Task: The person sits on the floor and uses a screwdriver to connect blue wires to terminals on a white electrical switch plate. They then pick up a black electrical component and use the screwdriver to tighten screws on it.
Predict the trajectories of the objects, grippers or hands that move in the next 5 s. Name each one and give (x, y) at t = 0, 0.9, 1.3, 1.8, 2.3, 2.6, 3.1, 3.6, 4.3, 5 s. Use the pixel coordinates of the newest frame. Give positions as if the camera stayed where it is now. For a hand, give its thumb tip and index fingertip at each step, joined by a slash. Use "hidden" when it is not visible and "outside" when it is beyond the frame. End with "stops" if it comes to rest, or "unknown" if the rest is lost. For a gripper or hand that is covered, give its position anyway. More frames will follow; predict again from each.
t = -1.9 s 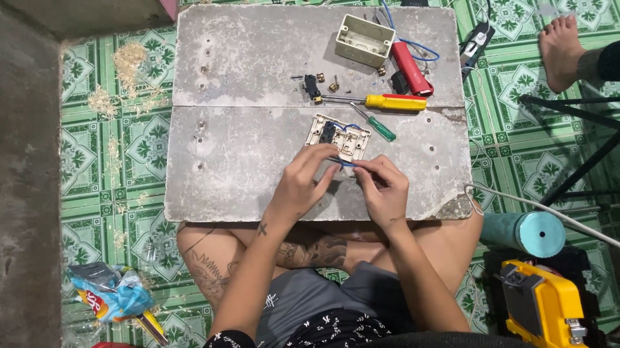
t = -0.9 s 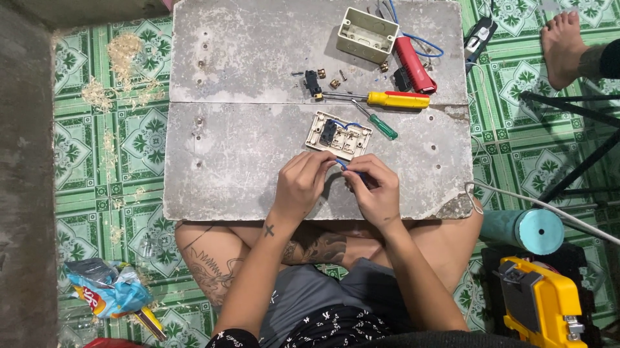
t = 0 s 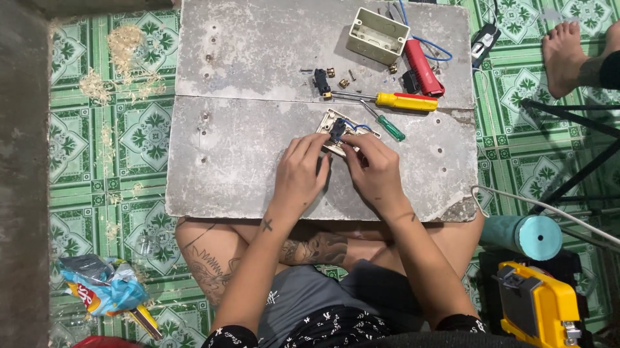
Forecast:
white switch plate: (347, 133) (346, 131) (351, 131) (355, 144) (353, 142) stops
green screwdriver: (385, 124) (385, 124) (385, 124) (385, 124) (391, 128) (396, 162) (366, 173) stops
left hand: (327, 156)/(326, 135) (326, 151)/(326, 127) (331, 143)/(334, 131) (332, 150)/(336, 139) stops
right hand: (344, 147)/(344, 137) (339, 145)/(339, 139) (339, 149)/(340, 142) (380, 144)/(380, 125) (396, 140)/(399, 126) (397, 172)/(401, 161) (368, 184)/(369, 171) stops

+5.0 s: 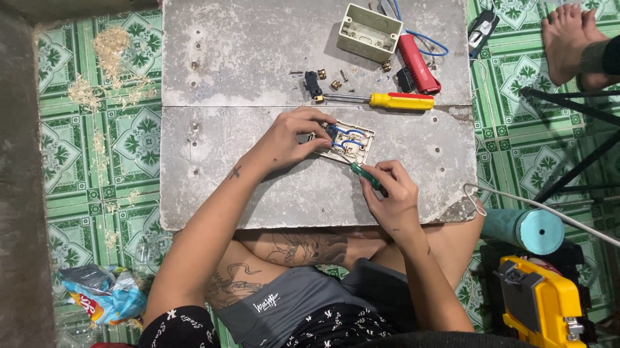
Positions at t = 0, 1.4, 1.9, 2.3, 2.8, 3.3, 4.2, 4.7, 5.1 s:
right hand: (363, 179)/(364, 166) (367, 171)/(363, 156) (361, 169)/(362, 161) (358, 171)/(365, 166) (352, 173)/(365, 169) stops

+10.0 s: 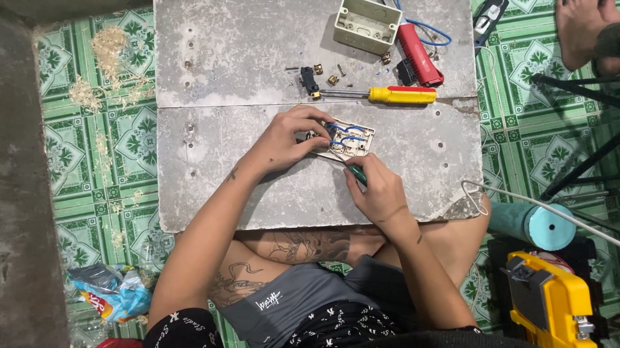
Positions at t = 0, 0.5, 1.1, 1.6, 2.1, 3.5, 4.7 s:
white switch plate: (342, 140) (344, 140) (342, 141) (340, 142) (338, 145) (335, 145) (339, 162)
green screwdriver: (355, 171) (357, 170) (356, 170) (346, 168) (354, 168) (354, 169) (420, 167)
left hand: (327, 143)/(327, 139) (327, 144)/(326, 140) (325, 143)/(324, 140) (325, 144)/(325, 139) (324, 144)/(323, 139) (323, 141)/(323, 136) (302, 125)/(308, 127)
right hand: (348, 172)/(352, 163) (348, 170)/(352, 162) (346, 169)/(352, 160) (342, 171)/(347, 168) (342, 165)/(349, 160) (344, 163)/(350, 156) (400, 157)/(402, 152)

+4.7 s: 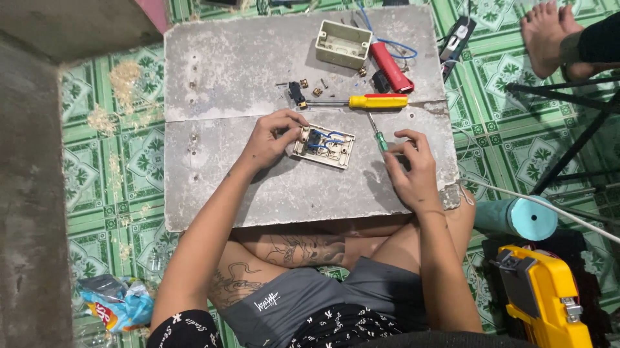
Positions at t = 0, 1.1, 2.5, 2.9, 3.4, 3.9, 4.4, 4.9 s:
white switch plate: (324, 146) (347, 188) stops
low gray table: (307, 116) (307, 116) (304, 75) (302, 73) (305, 75) (310, 77) (305, 76) (313, 102)
left hand: (298, 131)/(304, 133) (263, 212)/(266, 192) (263, 237)/(248, 186) (263, 231)/(248, 182) (267, 228)/(252, 182) (232, 198)/(249, 166) (230, 194)/(242, 163) (231, 224)/(242, 185)
right hand: (388, 156)/(390, 152) (416, 184)/(416, 181) (386, 213)/(398, 156) (381, 203)/(396, 148) (389, 206)/(404, 153) (426, 189)/(417, 156) (433, 167)/(418, 138) (428, 195)/(418, 168)

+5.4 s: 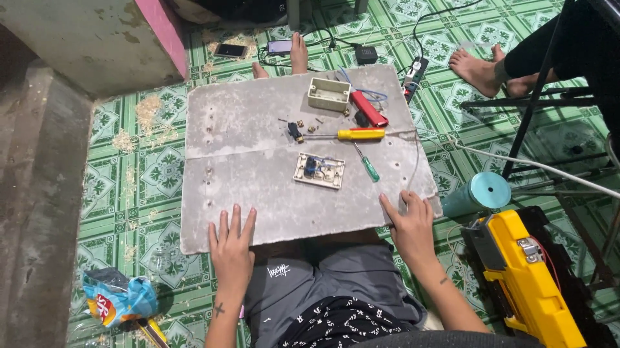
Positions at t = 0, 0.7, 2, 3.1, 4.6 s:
low gray table: (305, 155) (309, 156) (307, 140) (312, 137) (312, 137)
black switch component: (294, 130) (294, 130) (294, 130) (297, 88) (306, 103)
small brass terminal: (312, 129) (312, 129) (312, 129) (319, 96) (325, 96)
left hand: (241, 250)/(252, 211) (240, 256)/(256, 219) (251, 242)/(252, 199) (302, 115)/(295, 102) (294, 109)/(309, 122)
right hand: (396, 224)/(382, 196) (390, 225)/(371, 195) (378, 198)/(374, 178) (319, 121)/(320, 113) (331, 113)/(327, 110)

